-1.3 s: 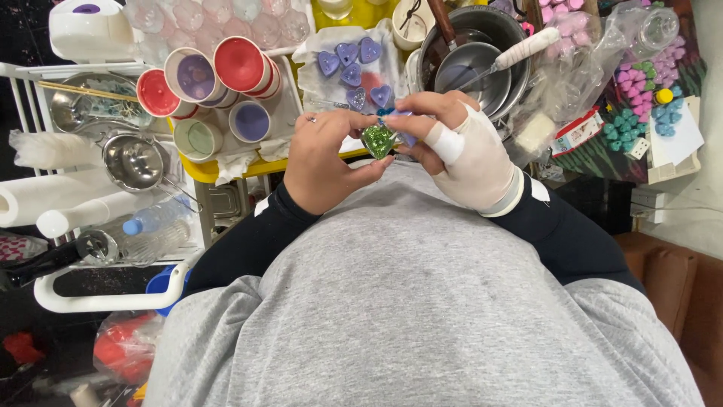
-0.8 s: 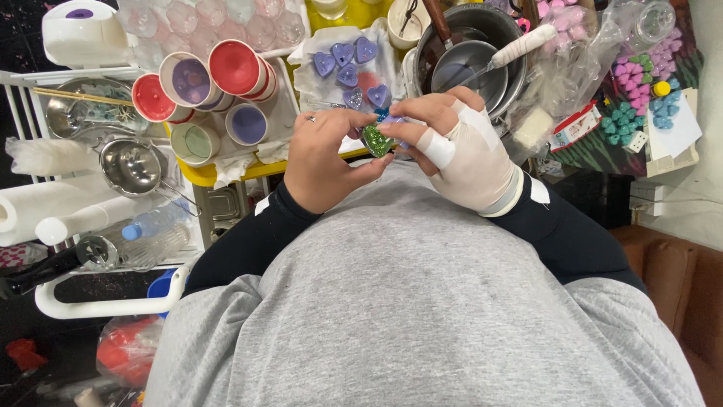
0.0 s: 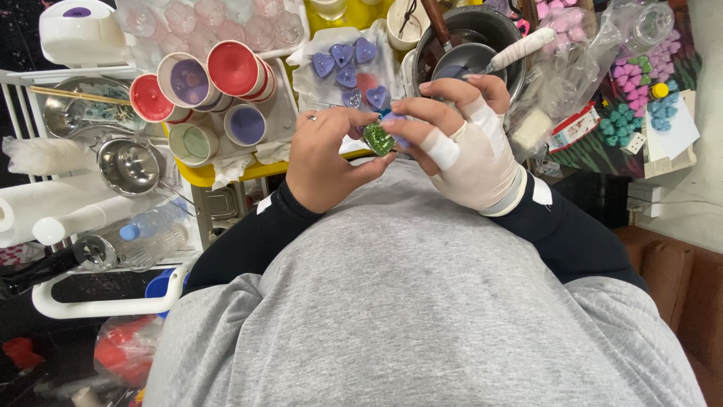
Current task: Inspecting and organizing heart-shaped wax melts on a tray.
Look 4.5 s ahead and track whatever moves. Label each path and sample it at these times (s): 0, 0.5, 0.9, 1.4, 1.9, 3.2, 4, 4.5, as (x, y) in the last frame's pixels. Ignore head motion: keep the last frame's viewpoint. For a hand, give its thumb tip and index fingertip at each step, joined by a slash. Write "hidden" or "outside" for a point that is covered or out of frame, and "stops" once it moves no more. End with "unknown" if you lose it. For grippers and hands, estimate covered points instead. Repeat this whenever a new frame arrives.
green glitter wax heart: (377, 139) (374, 137) (372, 137) (374, 135) (378, 135) (374, 131) (380, 125) (356, 123)
purple wax heart with silver glitter: (396, 129) (390, 128) (385, 127) (396, 137) (399, 125) (399, 125) (415, 119) (429, 106)
left hand: (389, 160)/(374, 119) (387, 159)/(374, 119) (387, 156)/(374, 118) (388, 158)/(373, 118) (390, 155)/(373, 116) (390, 149)/(373, 120) (395, 149)/(369, 114) (368, 143)/(350, 112)
right hand: (409, 139)/(393, 126) (407, 143)/(386, 136) (399, 145)/(381, 135) (407, 144)/(394, 130) (407, 140)/(392, 127) (412, 134)/(383, 135) (410, 142)/(420, 90) (432, 131)/(431, 81)

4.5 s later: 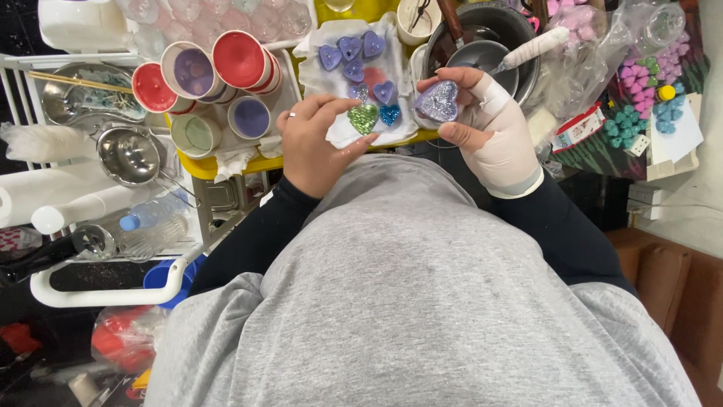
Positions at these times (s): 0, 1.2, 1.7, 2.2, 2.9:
green glitter wax heart: (363, 118) (341, 114) (341, 114) (341, 114) hidden
purple wax heart with silver glitter: (437, 102) (411, 139) (389, 125) (389, 104) hidden
thin metal tool: hidden (330, 100) (326, 104) (329, 121) (323, 132)
left hand: (373, 139)/(356, 106) (318, 105)/(314, 95) (318, 112)/(313, 107) (323, 131)/(318, 124) (322, 140)/(318, 133)
right hand: (440, 127)/(440, 76) (416, 166)/(413, 119) (392, 149)/(379, 107) (375, 128)/(375, 84) (379, 106)/(361, 80)

